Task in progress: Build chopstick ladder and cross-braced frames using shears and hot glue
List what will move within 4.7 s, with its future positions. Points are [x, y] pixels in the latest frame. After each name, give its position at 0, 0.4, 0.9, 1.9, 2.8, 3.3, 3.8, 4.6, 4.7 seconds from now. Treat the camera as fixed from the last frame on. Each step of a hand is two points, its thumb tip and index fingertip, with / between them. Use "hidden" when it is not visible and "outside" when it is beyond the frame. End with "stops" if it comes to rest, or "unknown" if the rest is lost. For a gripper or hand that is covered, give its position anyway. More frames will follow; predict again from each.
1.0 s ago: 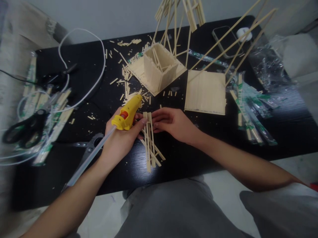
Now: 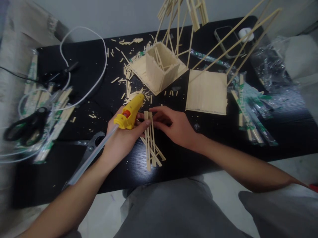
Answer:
yellow hot glue gun: [130, 112] [129, 111] [126, 110] [119, 108] [125, 109] [126, 109] [126, 109] [114, 106] [113, 106]
slotted chopstick ladder piece: [148, 141] [147, 141] [145, 139] [142, 135] [148, 135] [149, 135] [151, 138] [149, 130] [150, 130]
slotted chopstick ladder piece: [153, 139] [153, 139] [154, 138] [158, 133] [156, 130] [157, 130] [157, 132] [164, 123] [165, 124]
double-layer chopstick ladder piece: [156, 149] [156, 149] [156, 149] [156, 149] [156, 149] [160, 141] [163, 139] [166, 120] [166, 120]
right hand: [154, 123]/[148, 113] [154, 123]/[147, 113] [152, 122]/[147, 110] [142, 130]/[147, 122] [145, 123]/[142, 118] [154, 134]/[146, 124] [175, 151]/[172, 141] [185, 134]/[178, 127] [180, 137]/[175, 128]

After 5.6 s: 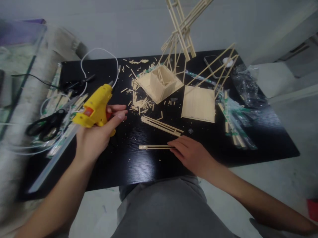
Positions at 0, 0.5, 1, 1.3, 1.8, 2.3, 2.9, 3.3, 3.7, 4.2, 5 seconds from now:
yellow hot glue gun: [95, 107] [116, 113] [122, 115] [123, 115] [117, 114] [123, 117] [119, 133] [112, 131] [115, 130] [121, 125] [123, 130]
slotted chopstick ladder piece: [161, 127] [160, 126] [160, 127] [158, 125] [157, 133] [155, 144] [156, 147] [155, 144] [157, 142] [162, 135] [161, 140]
double-layer chopstick ladder piece: [163, 124] [163, 124] [162, 126] [161, 122] [163, 131] [161, 143] [163, 147] [161, 151] [162, 154] [164, 148] [165, 153]
left hand: [126, 115]/[113, 114] [134, 117]/[127, 119] [140, 123]/[132, 117] [140, 122]/[132, 118] [139, 124]/[128, 120] [143, 129]/[132, 125] [139, 145]/[130, 140] [135, 140]/[124, 140] [139, 138]/[127, 136] [144, 133]/[134, 133] [143, 139]/[135, 139]
right hand: [171, 148]/[165, 147] [176, 134]/[177, 131] [176, 133]/[174, 130] [176, 131]/[175, 129] [174, 144]/[172, 138] [162, 171]/[164, 157] [184, 157]/[173, 151] [183, 161]/[174, 157] [174, 162]/[172, 153] [184, 138]/[178, 136] [157, 132]/[155, 127]

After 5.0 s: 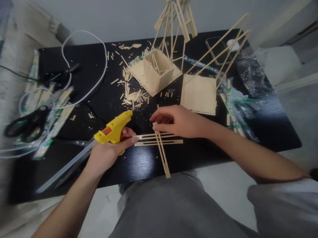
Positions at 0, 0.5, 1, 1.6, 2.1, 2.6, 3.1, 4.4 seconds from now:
yellow hot glue gun: [114, 128] [113, 132] [115, 132] [115, 134] [116, 134] stops
slotted chopstick ladder piece: [158, 136] [158, 141] [159, 142] stops
left hand: [137, 136]/[129, 137] [135, 141]/[128, 141] [136, 142]/[128, 141] stops
right hand: [152, 128]/[150, 122] [162, 121]/[162, 116] [181, 143]/[179, 142] [181, 142]/[176, 143] [181, 142]/[177, 144] [179, 142]/[178, 143] [176, 142]/[176, 142] [175, 142]/[176, 143]

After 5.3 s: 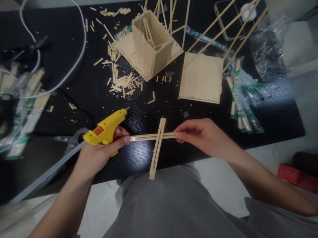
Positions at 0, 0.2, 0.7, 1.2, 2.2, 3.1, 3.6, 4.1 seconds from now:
right hand: [174, 135]/[174, 136] [175, 135]/[174, 136] [174, 135]/[174, 137] [172, 135]/[172, 137] [174, 137]/[172, 138] [175, 135]/[172, 137] [176, 134]/[176, 136] [169, 137]/[165, 135]

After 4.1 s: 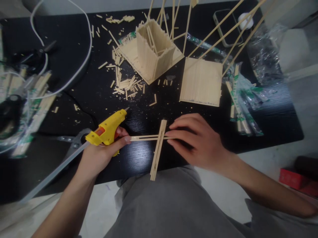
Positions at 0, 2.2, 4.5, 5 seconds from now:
yellow hot glue gun: [107, 129] hidden [103, 145] [105, 145]
slotted chopstick ladder piece: [153, 138] [143, 139] [139, 140] [140, 139]
slotted chopstick ladder piece: [153, 137] [142, 138] [139, 138] [140, 138]
double-layer chopstick ladder piece: [158, 150] [157, 157] stops
right hand: [170, 138]/[166, 136] [147, 144]/[139, 142] stops

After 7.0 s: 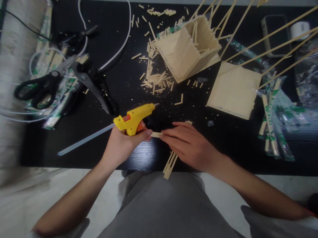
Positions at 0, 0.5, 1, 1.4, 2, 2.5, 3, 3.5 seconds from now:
yellow hot glue gun: [134, 119] [134, 119] [135, 119] [135, 119] [131, 118] [129, 117] [130, 117] [122, 119]
slotted chopstick ladder piece: [159, 136] [162, 136] [162, 136] [175, 138] stops
slotted chopstick ladder piece: [159, 135] [162, 136] [162, 135] [175, 137] stops
left hand: [152, 130]/[145, 129] [152, 130]/[145, 128] [153, 131]/[145, 131] [153, 132]/[145, 130] [151, 130]/[143, 126] [149, 128]/[141, 125] [149, 129]/[141, 125] [137, 122]/[137, 127]
right hand: [168, 140]/[160, 138] [165, 135]/[162, 136] [165, 134]/[164, 137] [201, 124]/[199, 125] [199, 143]/[197, 136] [194, 143]/[193, 136] [200, 137]/[200, 135] [201, 136]/[198, 137]

